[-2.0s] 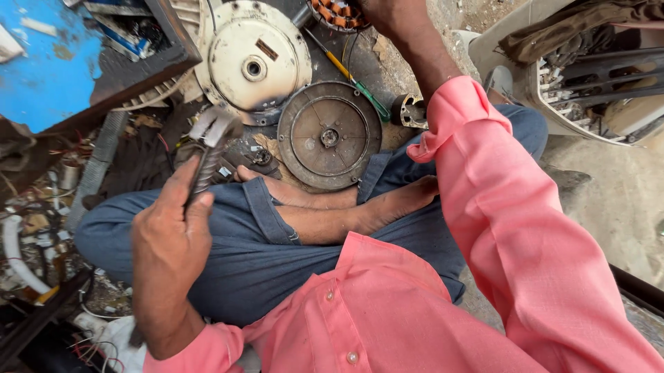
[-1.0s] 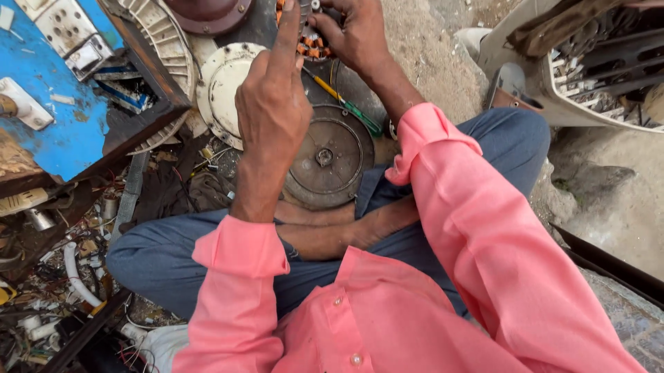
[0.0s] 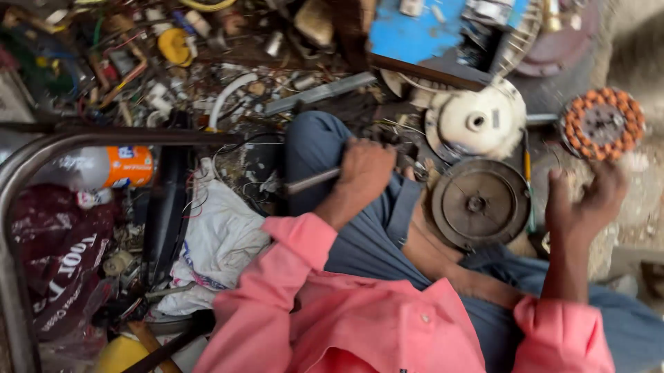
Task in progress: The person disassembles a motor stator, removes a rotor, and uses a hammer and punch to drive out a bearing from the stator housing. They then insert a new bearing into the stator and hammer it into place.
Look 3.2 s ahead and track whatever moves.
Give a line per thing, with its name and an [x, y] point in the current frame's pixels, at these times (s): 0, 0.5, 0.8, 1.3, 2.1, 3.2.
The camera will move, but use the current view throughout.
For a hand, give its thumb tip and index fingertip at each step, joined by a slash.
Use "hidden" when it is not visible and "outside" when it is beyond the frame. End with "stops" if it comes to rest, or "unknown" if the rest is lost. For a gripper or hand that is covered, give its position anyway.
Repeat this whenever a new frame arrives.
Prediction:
cream round motor cover: [475, 121] [475, 121] [475, 121] [479, 132] [465, 119] [512, 215]
steel punch rod: [542, 119] [542, 119] [542, 119] [542, 119] [542, 119] [438, 138]
left hand: [386, 156]/[387, 152] [356, 221]/[362, 207] [277, 189]/[273, 172] [450, 132]/[447, 111] [442, 115]/[428, 96] [411, 135]/[411, 125]
right hand: [554, 172]/[588, 159] [480, 246]/[494, 235] [530, 219]/[549, 204] [506, 160]/[528, 143] [521, 116]/[516, 115] [516, 219]/[557, 208]

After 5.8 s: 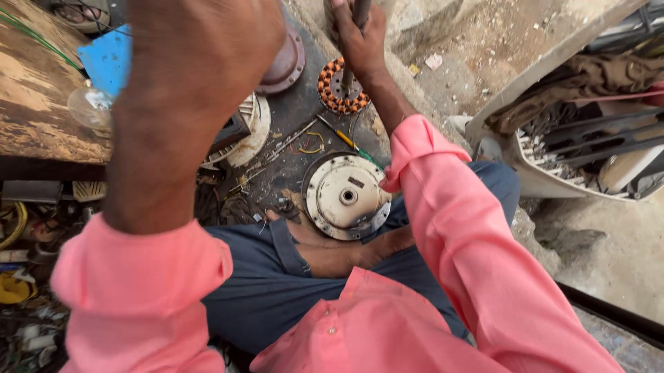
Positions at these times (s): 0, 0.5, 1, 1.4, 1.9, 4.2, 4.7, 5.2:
steel punch rod: [355, 36] [348, 41] [362, 40] [355, 23] [347, 35] [354, 39] [356, 32] [352, 30]
right hand: outside/[340, 8] outside/[337, 5] outside/[346, 17] outside/[348, 17] outside/[341, 22] [338, 11]/[339, 33] [339, 3]/[341, 22] [330, 5]/[332, 28]

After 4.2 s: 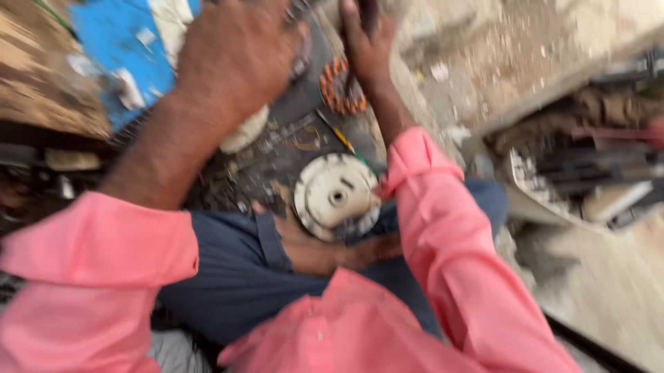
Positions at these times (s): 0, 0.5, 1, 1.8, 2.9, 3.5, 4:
claw hammer with ribbed metal handle: hidden hidden hidden [193, 132] hidden [215, 96] [169, 164]
steel punch rod: [361, 36] [364, 28] [360, 26] [343, 52] [367, 37] [351, 22] [339, 42]
right hand: [349, 4]/[346, 27] outside/[350, 17] outside/[340, 21] [340, 14]/[342, 33] outside/[352, 21] outside/[336, 19] outside/[334, 16]

